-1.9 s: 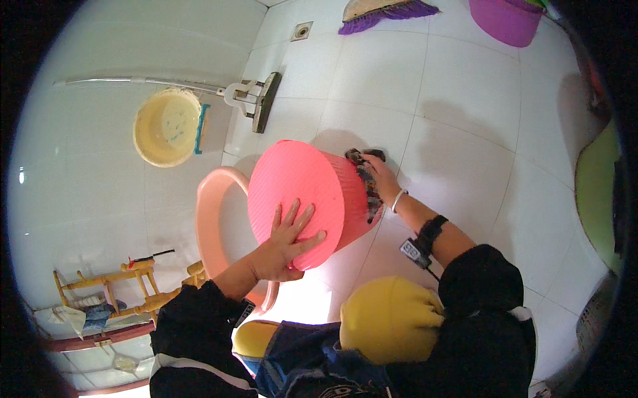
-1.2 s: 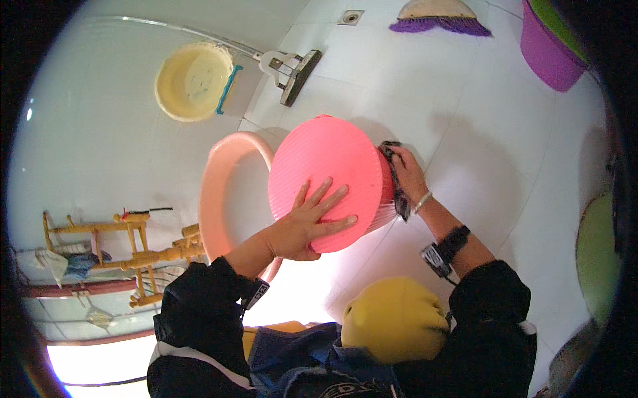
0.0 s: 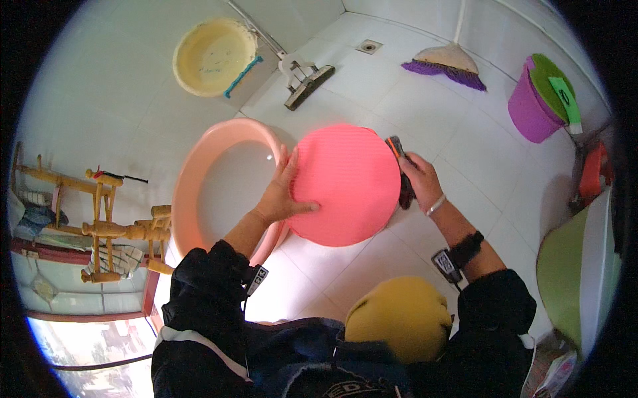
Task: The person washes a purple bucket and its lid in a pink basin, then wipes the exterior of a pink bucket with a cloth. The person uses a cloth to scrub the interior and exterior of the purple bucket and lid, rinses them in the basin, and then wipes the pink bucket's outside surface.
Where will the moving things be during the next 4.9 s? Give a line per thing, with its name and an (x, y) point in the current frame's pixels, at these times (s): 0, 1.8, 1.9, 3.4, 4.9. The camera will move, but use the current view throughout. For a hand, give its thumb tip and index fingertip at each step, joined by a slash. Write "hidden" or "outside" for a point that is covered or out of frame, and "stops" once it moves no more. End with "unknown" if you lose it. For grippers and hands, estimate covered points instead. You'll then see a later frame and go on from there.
pink ribbed bucket with lid: (344, 185) (167, 271) (167, 271) (167, 271) (259, 233)
dark plaid cloth: (402, 171) (274, 180) (273, 181) (322, 123) (280, 183)
left hand: (319, 211)/(295, 148) (270, 169)/(249, 149) (270, 171)/(252, 152) (267, 243)/(267, 235) (272, 181)/(270, 175)
right hand: (401, 156)/(395, 158) (270, 155)/(261, 137) (269, 156)/(258, 136) (316, 77)/(312, 88) (321, 207)/(305, 179)

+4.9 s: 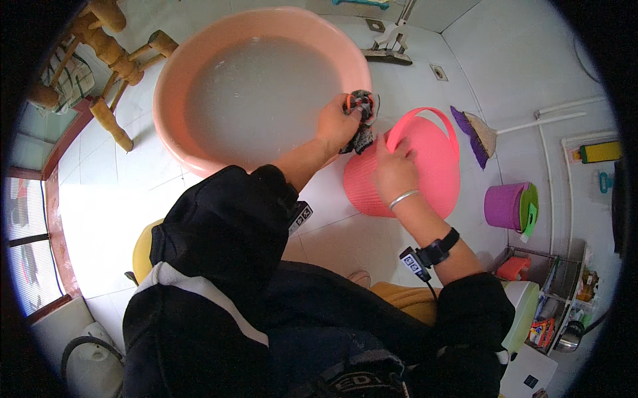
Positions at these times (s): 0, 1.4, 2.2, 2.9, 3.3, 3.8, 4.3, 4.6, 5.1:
pink ribbed bucket with lid: (407, 169) (438, 171) (435, 175) (430, 180) (426, 177) (436, 196) stops
dark plaid cloth: (360, 117) (382, 187) (398, 173) (390, 172) (442, 176) (401, 185) (446, 188) (387, 198) (454, 203)
left hand: (359, 111)/(353, 102) (383, 170)/(374, 168) (401, 167)/(397, 158) (391, 154)/(389, 156) (457, 185)/(458, 165) (402, 164)/(398, 166) (447, 189)/(446, 170) (382, 177)/(378, 180) (456, 217)/(467, 201)
right hand: (383, 164)/(387, 134) (468, 171)/(479, 155) (458, 183)/(464, 172) (462, 189)/(467, 179) (468, 190)/(472, 180) (475, 224)/(496, 203) (472, 214)/(479, 204) (470, 213)/(477, 204) (474, 204)/(479, 199)

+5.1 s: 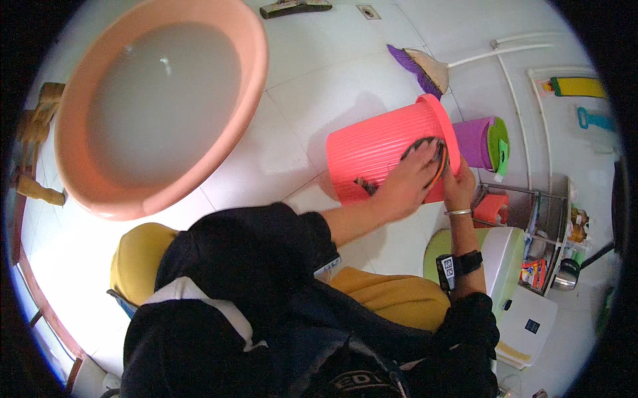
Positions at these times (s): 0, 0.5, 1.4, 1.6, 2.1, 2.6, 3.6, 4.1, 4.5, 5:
pink ribbed bucket with lid: (392, 154) (388, 152) (401, 158) (402, 159) (387, 160) (386, 163) (386, 166) (385, 165) stops
dark plaid cloth: (419, 162) (417, 165) (349, 144) (309, 146) (313, 157) (352, 144) (334, 138) (370, 122) (335, 129) (330, 173)
left hand: (424, 179)/(435, 157) (419, 152)/(428, 127) (338, 148)/(335, 132) (298, 146)/(296, 142) (307, 149)/(305, 149) (358, 161)/(351, 144) (342, 137)/(338, 129) (371, 136)/(372, 131) (340, 116)/(339, 119) (331, 175)/(332, 178)
right hand: (442, 158)/(448, 150) (440, 147)/(442, 143) (449, 139)/(453, 147) (453, 147)/(454, 152) (440, 162)/(435, 162) (438, 157)/(441, 156) (439, 157)/(440, 155) (438, 156)/(440, 155) stops

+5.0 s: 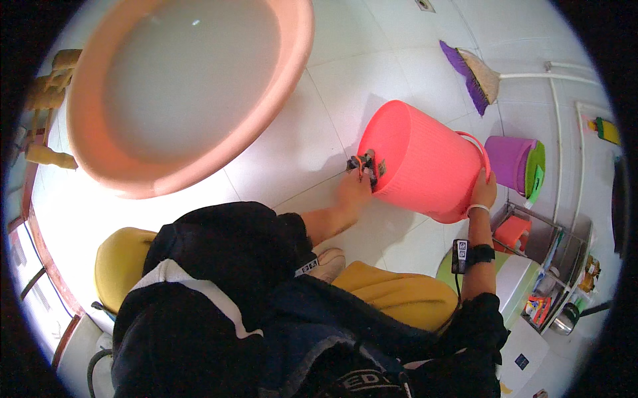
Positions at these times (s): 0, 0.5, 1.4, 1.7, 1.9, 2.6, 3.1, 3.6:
dark plaid cloth: (364, 167) (414, 123) (421, 139) (411, 104) (412, 98) (430, 165) (382, 117) (389, 191)
left hand: (364, 171)/(364, 172) (424, 146)/(426, 124) (424, 162)/(428, 147) (419, 115)/(415, 111) (420, 115)/(412, 109) (426, 188)/(428, 174) (392, 106)/(390, 107) (382, 214)/(395, 204)
right hand: (481, 167)/(485, 168) (481, 168)/(483, 168) (477, 168)/(480, 168) (476, 164)/(478, 166) (475, 163)/(479, 167) (477, 167)/(483, 160) (477, 158)/(482, 154) (475, 147)/(483, 145)

